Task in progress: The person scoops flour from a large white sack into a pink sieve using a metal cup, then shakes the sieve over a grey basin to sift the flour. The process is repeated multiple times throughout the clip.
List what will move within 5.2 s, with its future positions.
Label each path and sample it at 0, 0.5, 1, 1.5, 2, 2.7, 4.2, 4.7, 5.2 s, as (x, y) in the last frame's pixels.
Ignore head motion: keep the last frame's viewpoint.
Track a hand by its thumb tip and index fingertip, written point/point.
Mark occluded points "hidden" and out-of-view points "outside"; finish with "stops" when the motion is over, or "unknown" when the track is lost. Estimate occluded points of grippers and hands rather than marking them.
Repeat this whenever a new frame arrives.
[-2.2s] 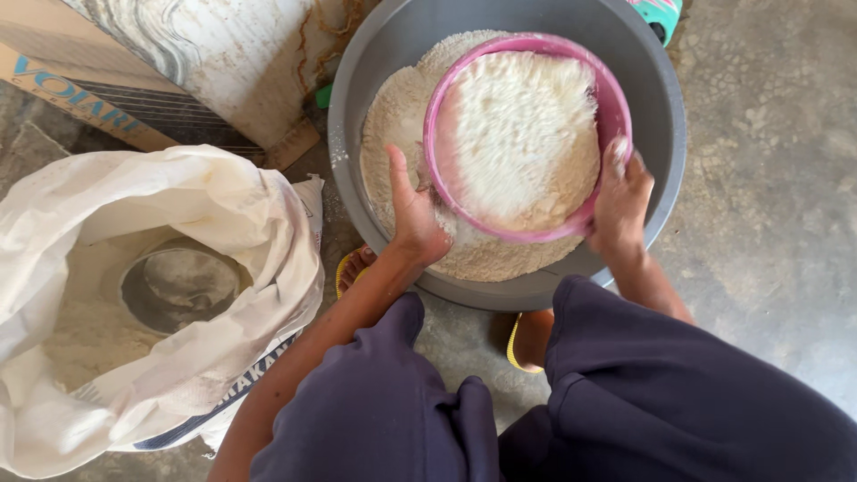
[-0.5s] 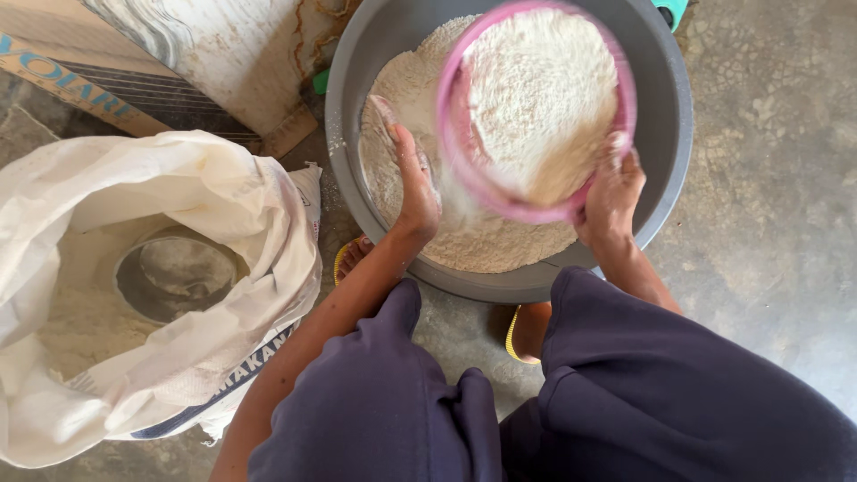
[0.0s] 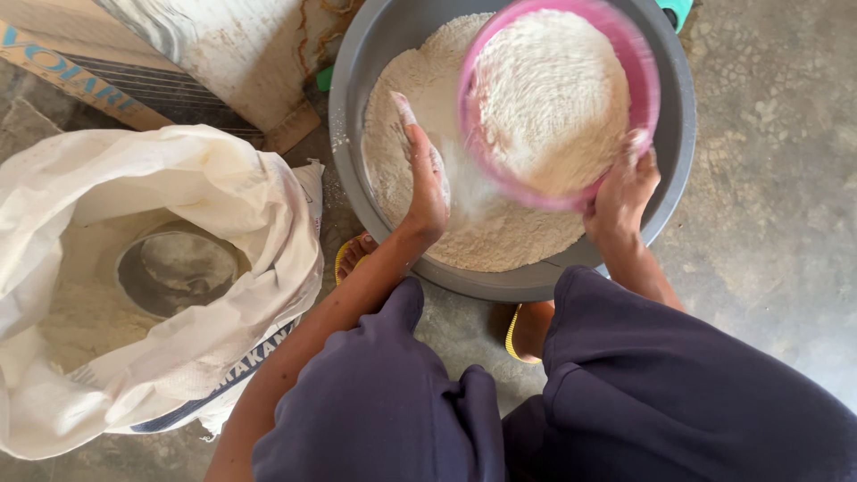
pink plastic sieve: (558, 102) (570, 86) (551, 56) (540, 48) (544, 56) (541, 54) (550, 64) (545, 66) (538, 56)
left hand: (415, 129)/(403, 97) (402, 118)/(405, 87) (375, 103)/(400, 76) (384, 99)/(393, 67) (373, 100)/(391, 70) (378, 98)/(401, 69) (387, 102)/(394, 69) stops
right hand: (634, 132)/(617, 128) (638, 123)/(620, 121) (613, 94)/(609, 92) (604, 88)/(604, 84) (604, 94)/(601, 96) (607, 94)/(598, 89) (599, 116)/(603, 104) (598, 112)/(606, 97) (596, 99)/(607, 81)

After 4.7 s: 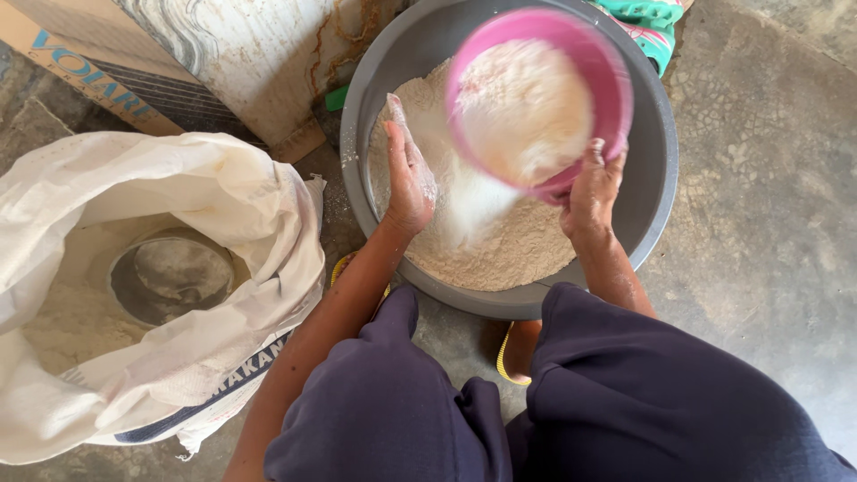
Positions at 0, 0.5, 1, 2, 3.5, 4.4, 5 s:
pink plastic sieve: (538, 102) (532, 92) (533, 92) (516, 151) (517, 128) (520, 112) (514, 158)
metal cup: (171, 277) (171, 277) (171, 277) (171, 277) (261, 266) (232, 242) (488, 62)
left hand: (388, 126)/(398, 97) (387, 125)/(398, 95) (381, 129)/(395, 98) (446, 164)/(414, 128) (472, 163)/(436, 119) (458, 192)/(439, 167) (449, 155)/(439, 129)
right hand: (586, 146)/(594, 133) (585, 134)/(594, 119) (579, 140)/(588, 129) (310, 188)/(290, 163) (275, 236)/(227, 246) (273, 220)/(277, 210) (521, 99)/(516, 89)

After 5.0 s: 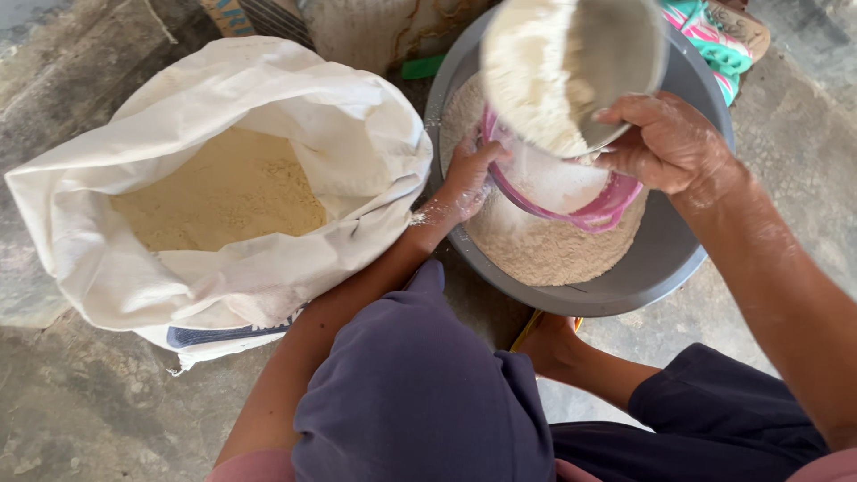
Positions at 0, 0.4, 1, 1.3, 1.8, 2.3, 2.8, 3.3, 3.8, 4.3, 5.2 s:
pink plastic sieve: (562, 167) (596, 129) (598, 128) (600, 138) (613, 132) (648, 138) (620, 117) (601, 136) (598, 145) (604, 146) (641, 134)
metal cup: (573, 70) (636, 92) (711, 86) (670, 72) (228, 204) (270, 195) stops
left hand: (503, 151)/(495, 125) (544, 121)/(538, 99) (542, 128)/(543, 115) (546, 134)/(545, 118) (555, 125)/(558, 119) (578, 138)/(580, 127) (552, 133)/(555, 107) (498, 116)/(506, 101) (487, 119)/(497, 110) (495, 122)/(514, 112) (486, 123)/(495, 112)
right hand: (600, 110)/(593, 101) (670, 116)/(717, 76) (742, 122)/(776, 90) (722, 97)/(735, 45) (278, 200)/(242, 166) (532, 118)/(519, 78) (678, 161)/(686, 151) (626, 209)/(622, 194) (633, 214)/(627, 196) (642, 213)/(640, 191) (643, 209)/(650, 180)

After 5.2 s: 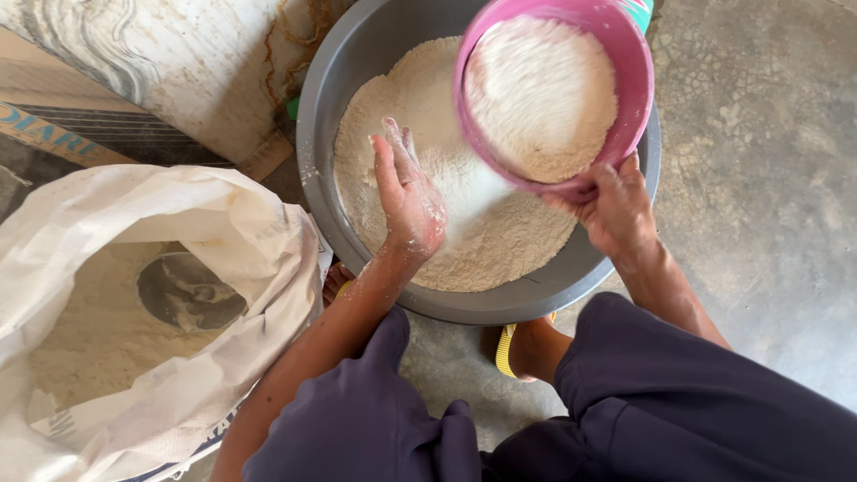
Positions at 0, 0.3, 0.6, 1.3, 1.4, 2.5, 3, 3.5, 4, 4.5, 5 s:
pink plastic sieve: (554, 91) (536, 97) (501, 114) (542, 93) (506, 116) (516, 120) (476, 74) (517, 135) (486, 126) (496, 125) (498, 128)
left hand: (373, 147)/(396, 121) (370, 147)/(398, 116) (367, 145)/(393, 117) (361, 145)/(387, 117) (359, 144)/(389, 115) (340, 144)/(365, 115) (319, 145)/(342, 111) (324, 143)/(344, 112) (367, 141)/(409, 122) (364, 141)/(410, 115) (361, 145)/(408, 119)
right hand: (582, 171)/(582, 135) (580, 171)/(581, 130) (572, 168)/(574, 125) (578, 174)/(589, 129) (574, 176)/(578, 133) (570, 186)/(578, 143) (516, 128)/(548, 86) (564, 183)/(579, 138) (545, 185)/(566, 150) (548, 191)/(568, 154) (555, 187)/(570, 152)

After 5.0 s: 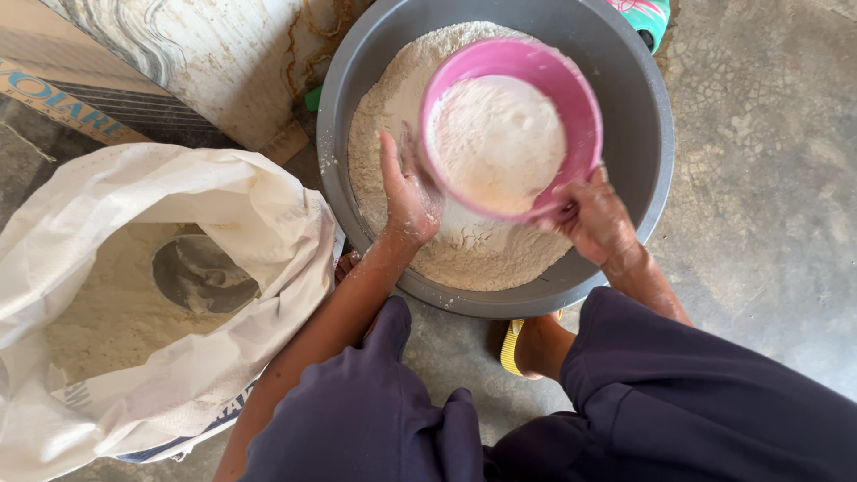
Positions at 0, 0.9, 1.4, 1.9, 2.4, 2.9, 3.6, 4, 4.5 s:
pink plastic sieve: (512, 129) (548, 102) (539, 104) (507, 129) (515, 116) (525, 146) (520, 138) (508, 135) (513, 131)
metal cup: (205, 273) (205, 273) (205, 273) (205, 273) (205, 273) (244, 276) (218, 291) (235, 267) (269, 276)
left hand: (377, 139)/(423, 116) (379, 142)/(416, 122) (381, 141)/(413, 127) (454, 158)/(447, 141) (462, 200)/(457, 175) (485, 174)/(469, 147) (486, 172)/(469, 144) (474, 174)/(453, 144) (472, 199)/(462, 175)
right hand: (566, 189)/(582, 156) (568, 185)/(587, 148) (569, 183)/(584, 146) (560, 175)/(594, 116) (281, 245)/(232, 217) (253, 273)/(220, 244) (208, 268)/(165, 282) (224, 247)/(192, 265) (268, 253)/(235, 258)

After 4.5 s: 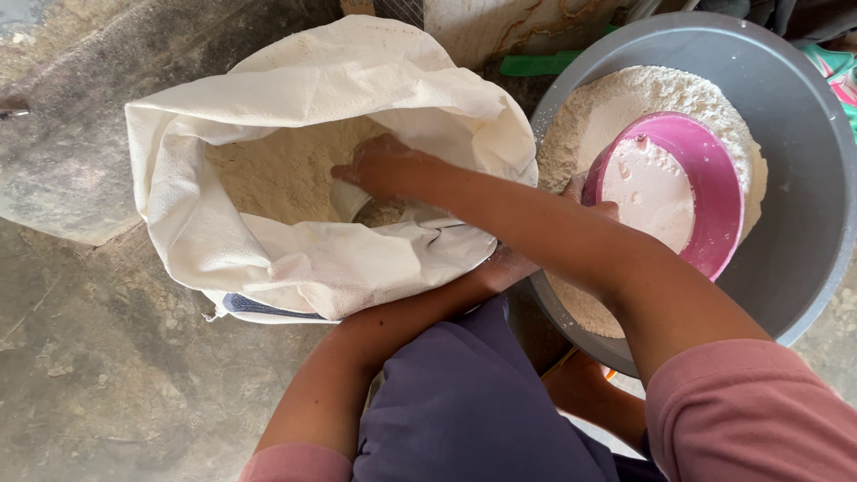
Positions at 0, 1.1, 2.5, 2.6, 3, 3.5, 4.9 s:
pink plastic sieve: (664, 195) (659, 172) (643, 177) (644, 176) (622, 242) (641, 178) (686, 194)
metal cup: (364, 198) (428, 144) (783, 158) (799, 159) (678, 151) (357, 182) (357, 182)
left hand: (585, 233)/(585, 206) (586, 206)/(586, 188) (573, 201)/(578, 165) (574, 200)/(578, 166) (568, 193)/(571, 162) (571, 193)/(576, 161) (581, 143)/(611, 146)
right hand: (377, 178)/(343, 166) (503, 168)/(501, 146) (754, 176)/outside (757, 177)/outside (749, 174)/(735, 104) (612, 160)/(642, 123) (702, 269)/(714, 238)

